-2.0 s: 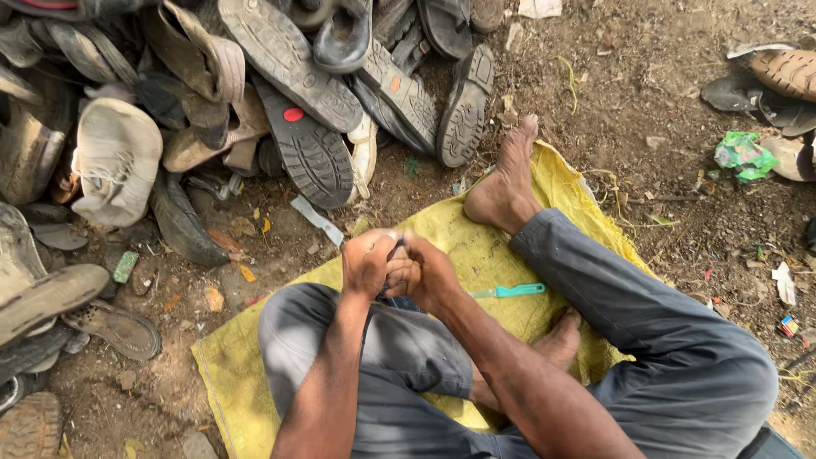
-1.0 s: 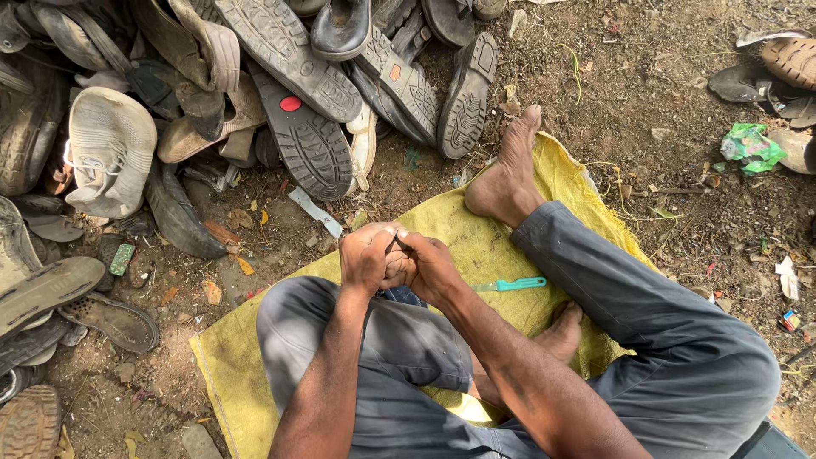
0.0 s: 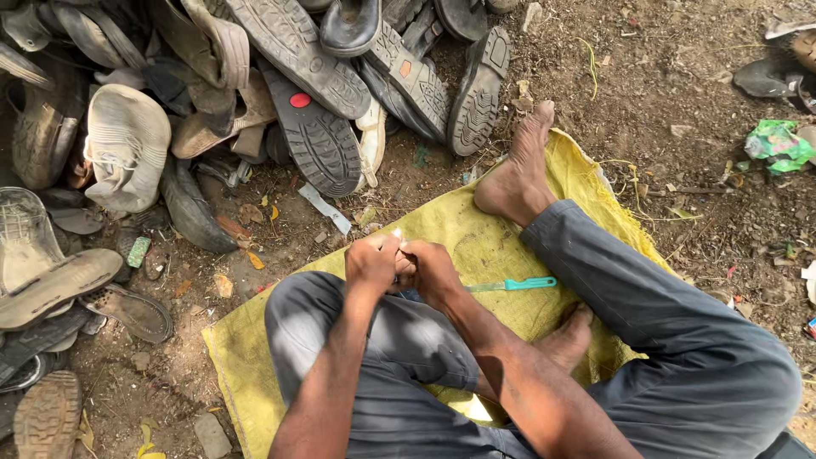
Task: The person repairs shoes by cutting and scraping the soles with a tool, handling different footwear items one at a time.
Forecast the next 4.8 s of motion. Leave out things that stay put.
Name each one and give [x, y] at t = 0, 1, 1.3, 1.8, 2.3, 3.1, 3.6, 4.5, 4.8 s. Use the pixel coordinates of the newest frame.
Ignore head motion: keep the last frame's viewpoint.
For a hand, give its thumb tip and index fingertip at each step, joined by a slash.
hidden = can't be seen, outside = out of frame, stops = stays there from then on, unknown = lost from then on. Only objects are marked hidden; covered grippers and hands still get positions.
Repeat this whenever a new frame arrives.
grey sole with grid heel: [402, 264] [402, 255] [398, 262] [381, 256] [383, 256] [390, 258] [404, 257] [365, 224] [351, 209]
worn grey shoe upper: [408, 286] [416, 252] [401, 280] [387, 281] [388, 282] [397, 281] [435, 282] [408, 281] [432, 295]
left hand: [395, 235]/[398, 252] [385, 235]/[385, 255] [382, 236]/[387, 257] [372, 224]/[377, 244] [376, 228]/[382, 241] [378, 232]/[389, 244] [382, 239]/[383, 248] [324, 179]/[320, 187] [306, 153]/[301, 161]
right hand: [405, 242]/[402, 260] [398, 255]/[398, 268] [400, 247]/[391, 267] [383, 228]/[374, 253] [380, 238]/[376, 255] [392, 240]/[386, 260] [397, 256]/[394, 274] [427, 302]/[434, 321] [477, 335]/[483, 349]

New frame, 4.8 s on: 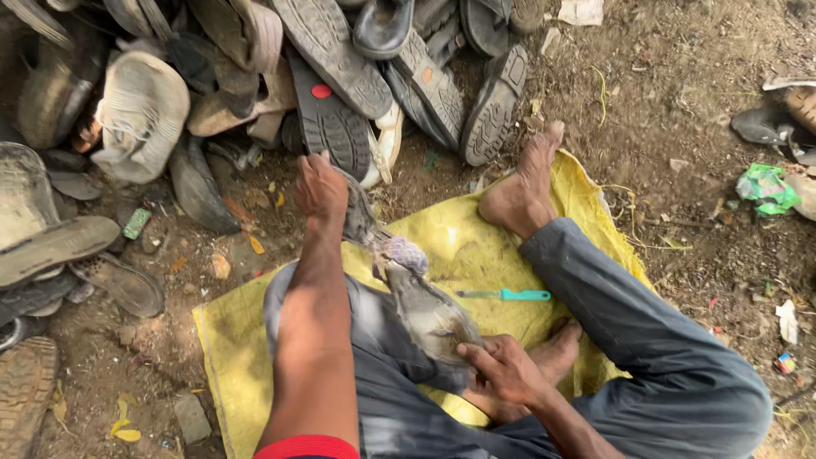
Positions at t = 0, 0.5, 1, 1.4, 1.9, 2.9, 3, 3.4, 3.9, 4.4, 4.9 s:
teal-handled knife: [505, 295] [505, 295] [505, 295] [505, 295] [512, 308] [555, 272] [561, 277] [573, 276] [579, 288] [514, 311] [502, 299]
grey sole with grid heel: [361, 219] [366, 232] [363, 222] [369, 254] hidden hidden hidden hidden hidden hidden hidden
worn grey shoe upper: [432, 315] [491, 360] [642, 378] hidden hidden hidden hidden hidden hidden hidden hidden
black lace-up shoe with red-dot sole: [333, 121] [333, 121] [333, 121] [333, 121] [333, 121] [333, 121] [333, 121] [459, 253] [479, 264] [494, 261] [516, 247]
left hand: [324, 159]/[318, 166] [315, 160]/[307, 165] [312, 175]/[305, 193] [315, 219]/[321, 232] [107, 246]/[57, 260] [481, 284]/[472, 290] [436, 270]/[421, 253] [431, 263]/[425, 249] [440, 280]/[437, 278] [456, 277]/[455, 275] [464, 273]/[462, 271]
right hand: [474, 361]/[477, 376] [552, 412]/[557, 416] [669, 414]/[656, 388] [516, 245]/[519, 220] [530, 318]/[523, 282] [554, 294]/[546, 268] [556, 297]/[549, 270] [560, 288]/[561, 269] [571, 293]/[563, 287] [509, 313]/[515, 312] [491, 323]/[498, 305]

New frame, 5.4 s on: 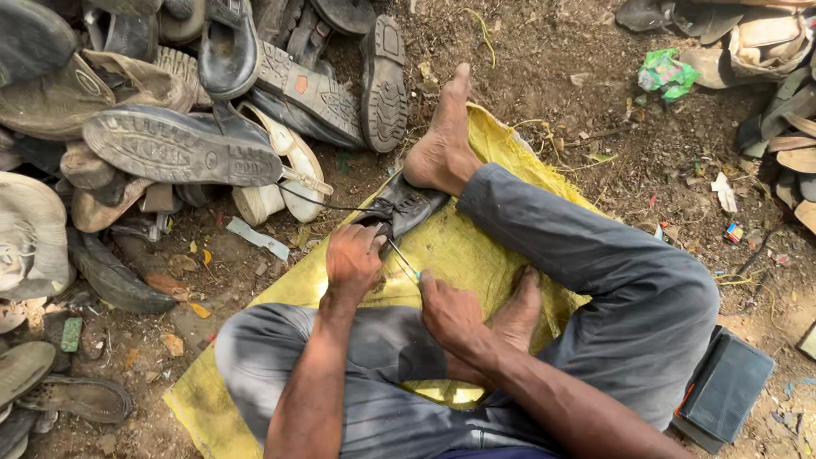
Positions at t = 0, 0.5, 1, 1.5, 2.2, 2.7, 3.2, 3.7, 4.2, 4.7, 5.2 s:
teal-handled knife: [411, 268] [401, 269] [396, 282] [414, 275] [443, 332] [462, 267] [449, 269] [436, 268] [473, 259] [442, 236] [431, 268]
black lace-up shoe with red-dot sole: [402, 209] [402, 213] [418, 225] [441, 230] [454, 241] [389, 222] [384, 213] [379, 220] [398, 251] [407, 254] [408, 248]
left hand: [382, 241]/[376, 236] [386, 243]/[382, 239] [402, 248]/[397, 241] [425, 239]/[426, 238] [424, 297]/[423, 294] [447, 233]/[441, 230] [434, 215]/[430, 213] [411, 190]/[414, 198] [430, 231]/[427, 234] [438, 224]/[427, 234] [430, 220]/[423, 231]
right hand: [428, 288]/[427, 276] [407, 276]/[411, 287] [398, 291]/[402, 301] [411, 285]/[415, 294] [441, 334]/[442, 344] [459, 271]/[455, 273] [447, 276]/[452, 279] [438, 281]/[441, 288] [475, 265]/[472, 285] [443, 237]/[449, 249] [428, 276]/[434, 286]

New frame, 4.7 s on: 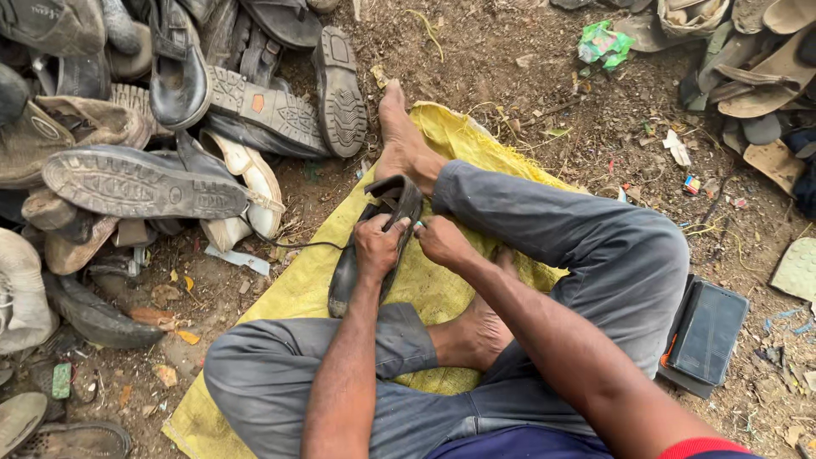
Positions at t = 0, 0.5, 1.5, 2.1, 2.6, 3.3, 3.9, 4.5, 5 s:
teal-handled knife: [417, 228] [410, 261] [425, 257] [412, 292] [385, 306] [395, 192] [398, 213] [390, 260] [420, 252]
black lace-up shoe with red-dot sole: [374, 247] [374, 241] [378, 225] [384, 224] [382, 223] [383, 230] [388, 224] [392, 213] [392, 213]
black leather shoe upper: hidden hidden hidden hidden [351, 216] [344, 225] [341, 246] [329, 273] [339, 354]
left hand: [408, 217]/[399, 228] [399, 214]/[394, 225] [386, 188]/[375, 188] [380, 185]/[382, 193] [316, 178]/[333, 181] [371, 193]/[365, 189] [370, 214]/[353, 215] [332, 245]/[317, 255] [321, 362]/[305, 372]
right hand: [418, 229]/[425, 241] [407, 269]/[415, 278] [422, 257]/[432, 267] [410, 299]/[414, 318] [379, 315]/[387, 332] [394, 193]/[400, 193] [400, 219]/[408, 220] [401, 268]/[406, 267] [465, 300]/[458, 294]

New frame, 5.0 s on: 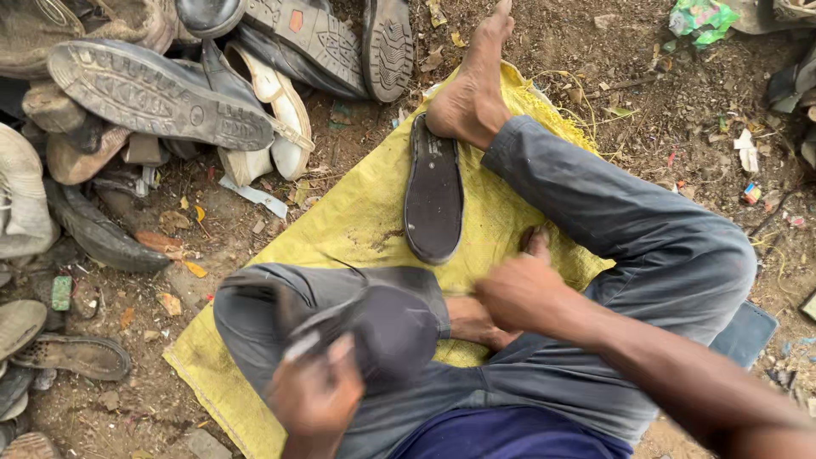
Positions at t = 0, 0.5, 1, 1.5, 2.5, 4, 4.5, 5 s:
teal-handled knife: [446, 234] [482, 230] [484, 231] [479, 253] [489, 219] [473, 197] [490, 212] [467, 228]
black leather shoe upper: [357, 334] [339, 234] [386, 222] [431, 212] hidden hidden hidden hidden
black strap shoe: [210, 15] [210, 15] [210, 15] [210, 15] [210, 15] [365, 123] [407, 215] [372, 189]
left hand: [338, 340]/[319, 346] [391, 188]/[368, 189] [403, 218]/[389, 201] [453, 245]/[434, 205] [529, 170]/[502, 131] [384, 179]/[375, 181] [395, 197]/[404, 181] [383, 187]/[356, 189]
right hand: [488, 293]/[480, 285] [486, 239]/[491, 237] [489, 237]/[492, 239] [474, 253]/[474, 262] [487, 222]/[482, 227] [478, 212]/[470, 210] [496, 221]/[487, 215] [475, 245]/[468, 236]

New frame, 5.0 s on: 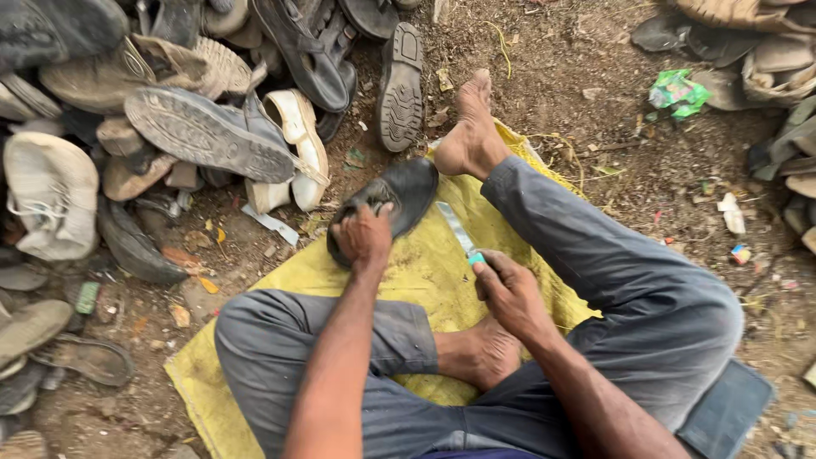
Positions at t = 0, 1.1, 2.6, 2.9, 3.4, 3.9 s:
teal-handled knife: [471, 250] [436, 227] [423, 246] [422, 270] [433, 283] [466, 281]
black strap shoe: [386, 209] [417, 211] [428, 201] [437, 205] [453, 214] [472, 223]
left hand: [397, 211]/[373, 212] [419, 229]/[407, 230] [413, 227]/[411, 224] [415, 227]/[412, 222] [419, 247]/[416, 229] [478, 244]/[464, 243]
right hand: [477, 265]/[472, 258] [445, 240]/[451, 240] [426, 255]/[428, 269] [421, 272]/[425, 283] [433, 291]/[432, 308] [463, 282]/[463, 300]

